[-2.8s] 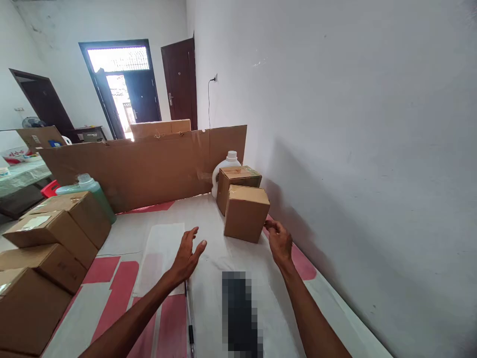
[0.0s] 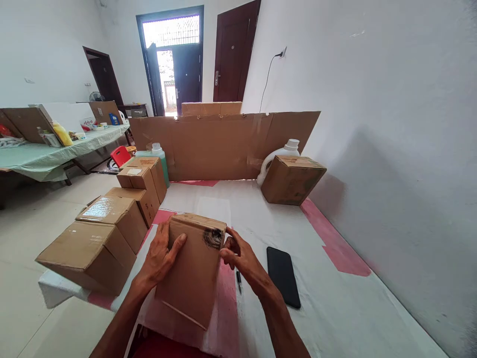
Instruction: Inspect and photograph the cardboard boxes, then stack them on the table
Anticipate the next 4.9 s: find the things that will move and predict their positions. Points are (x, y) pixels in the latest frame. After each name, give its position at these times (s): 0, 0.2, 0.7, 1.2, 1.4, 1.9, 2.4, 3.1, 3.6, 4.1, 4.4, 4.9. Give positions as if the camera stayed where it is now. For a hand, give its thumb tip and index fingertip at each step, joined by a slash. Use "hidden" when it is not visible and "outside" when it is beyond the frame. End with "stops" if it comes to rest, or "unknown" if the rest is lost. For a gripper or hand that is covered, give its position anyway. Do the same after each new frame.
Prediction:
small cardboard box with black scribbled corner: (192, 268) (192, 290) (186, 322) (187, 323) (187, 324) (186, 326) (186, 325) (186, 322) (185, 323) (183, 344) (164, 352) (167, 356)
black and clear pen: (238, 279) (238, 279) (238, 279) (233, 257) (252, 260) (239, 269) (263, 260) (244, 278) stops
black smartphone: (283, 276) (283, 276) (283, 276) (283, 276) (283, 276) (283, 276) (283, 276) (278, 268) (274, 271) (229, 297) (203, 309) (208, 312)
left hand: (182, 236)/(175, 217) (181, 248)/(176, 230) (205, 261)/(201, 245) (215, 291)/(202, 258) (216, 291)/(202, 256) (216, 287)/(200, 261) (215, 288)/(198, 259) (213, 285)/(198, 257) (213, 287)/(198, 259) (199, 286)/(198, 268) (184, 271)/(193, 279) (188, 274)/(193, 277)
right hand: (218, 246)/(216, 230) (216, 255)/(213, 243) (208, 277)/(208, 267) (229, 269)/(236, 276) (237, 253)/(234, 263) (213, 262)/(212, 266) (241, 253)/(237, 261) (269, 277)/(284, 275) (272, 272)/(272, 269) (248, 284)/(209, 282) (216, 290)/(183, 290) (220, 293)/(185, 295)

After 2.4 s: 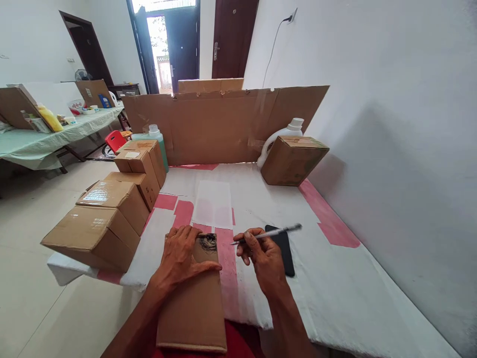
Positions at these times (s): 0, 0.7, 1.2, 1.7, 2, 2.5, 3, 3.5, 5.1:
small cardboard box with black scribbled corner: (192, 294) (192, 292) (191, 293) (190, 310) (174, 317) (177, 320) (182, 312) (193, 291) (175, 192)
black and clear pen: (267, 235) (249, 251) stops
black smartphone: (282, 251) (277, 243) (273, 246) (233, 271) (207, 282) (212, 283) (221, 284) (282, 262) (281, 249)
left hand: (219, 262)/(201, 238) (216, 260)/(201, 236) (217, 261)/(201, 237) (203, 261)/(201, 246) (188, 249)/(197, 256) (192, 251)/(197, 253) (196, 255)/(199, 244) (219, 254)/(207, 234) (176, 216)/(158, 201)
right hand: (244, 231)/(239, 238) (267, 251)/(281, 249) (271, 246)/(270, 244) (252, 257)/(214, 256) (221, 263)/(189, 265) (225, 266)/(191, 269) (236, 263)/(203, 264) (289, 248)/(286, 258) (197, 181)/(185, 181)

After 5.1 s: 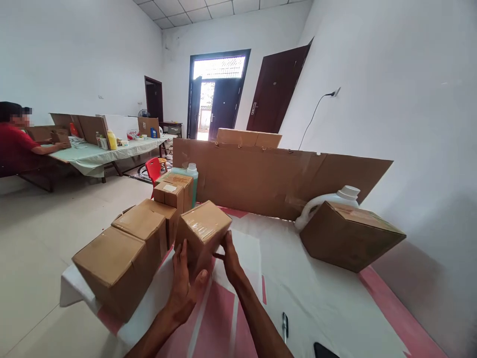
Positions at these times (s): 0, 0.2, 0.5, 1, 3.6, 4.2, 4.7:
small cardboard box with black scribbled corner: (202, 236) (195, 219) (191, 215) stops
cardboard box with green print: (349, 237) (349, 237) (349, 237) (349, 237) (243, 291) (221, 306) (205, 294)
left hand: (200, 268)/(183, 242) (200, 245)/(183, 228) (198, 247)/(180, 234) (277, 257)/(268, 236) (208, 276)/(211, 253) (197, 261)/(198, 257) (167, 293)/(178, 300)
right hand: (230, 233)/(215, 226) (219, 209)/(208, 208) (225, 208)/(218, 211) (425, 246)/(391, 240) (276, 343)/(270, 320) (254, 355)/(256, 303) (218, 324)/(232, 279)

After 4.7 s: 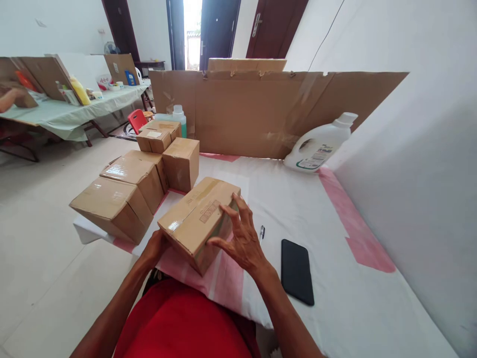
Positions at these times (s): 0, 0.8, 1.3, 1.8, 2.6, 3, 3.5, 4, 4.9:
cardboard box with green print: (200, 222) (207, 210) (217, 222) (227, 212) (224, 242) (228, 250) (225, 249) (233, 250) (234, 253)
black and clear pen: (262, 234) (262, 234) (262, 234) (262, 234) (280, 241) (307, 252) (303, 253) (280, 232) (260, 261)
black smartphone: (297, 271) (297, 271) (297, 271) (297, 271) (297, 271) (297, 271) (297, 271) (297, 271) (286, 262)
left hand: (166, 224)/(178, 228) (179, 202)/(178, 186) (182, 181)/(185, 192) (215, 204)/(204, 183) (214, 232)/(213, 195) (226, 238)/(224, 199) (228, 240)/(225, 201) (223, 236)/(222, 201) (224, 237)/(221, 202)
right hand: (208, 235)/(219, 205) (240, 187)/(230, 197) (229, 257)/(228, 260) (213, 260)/(210, 253) (260, 250)/(263, 260) (263, 233)/(257, 232) (246, 231)/(245, 234) (275, 240)/(279, 250) (286, 266)/(287, 265)

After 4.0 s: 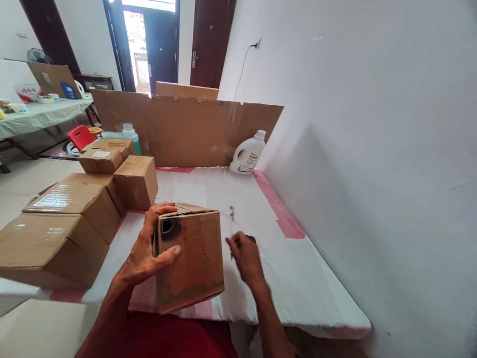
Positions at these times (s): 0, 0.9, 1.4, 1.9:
cardboard box with green print: (190, 257) (191, 260) (190, 266) (206, 242)
black and clear pen: (232, 229) (222, 260) hidden hidden
black smartphone: (252, 242) (244, 255) (226, 264) (175, 289)
left hand: (180, 246)/(176, 213) (180, 246)/(175, 214) (182, 261)/(179, 221) (182, 261)/(181, 226)
right hand: (229, 237)/(233, 245) (241, 257)/(243, 257) unknown

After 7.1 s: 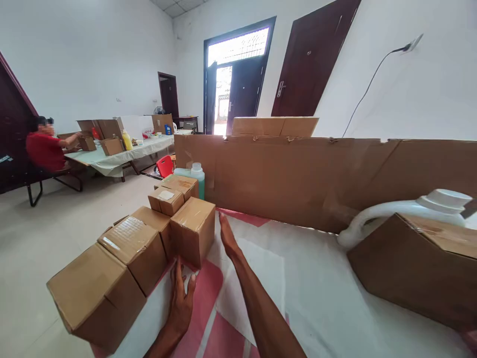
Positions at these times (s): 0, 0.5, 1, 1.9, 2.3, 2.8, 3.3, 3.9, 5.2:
small cardboard box with black scribbled corner: (193, 231) (204, 272) (195, 316) (224, 337) (240, 332) (240, 340) outside outside outside
left hand: (191, 275)/(180, 258) (179, 279)/(190, 269) unknown
right hand: (223, 214)/(223, 212) (223, 343)/(228, 311) outside outside/(269, 335) outside/(275, 352) outside/(284, 328) outside/(249, 356) outside outside

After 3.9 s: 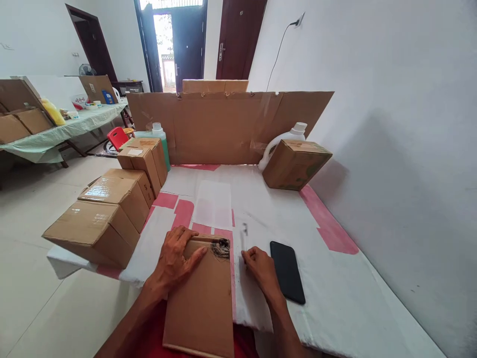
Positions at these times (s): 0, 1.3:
black and clear pen: (244, 244) (280, 249)
right hand: (244, 249)/(249, 259) (252, 242)/(248, 249)

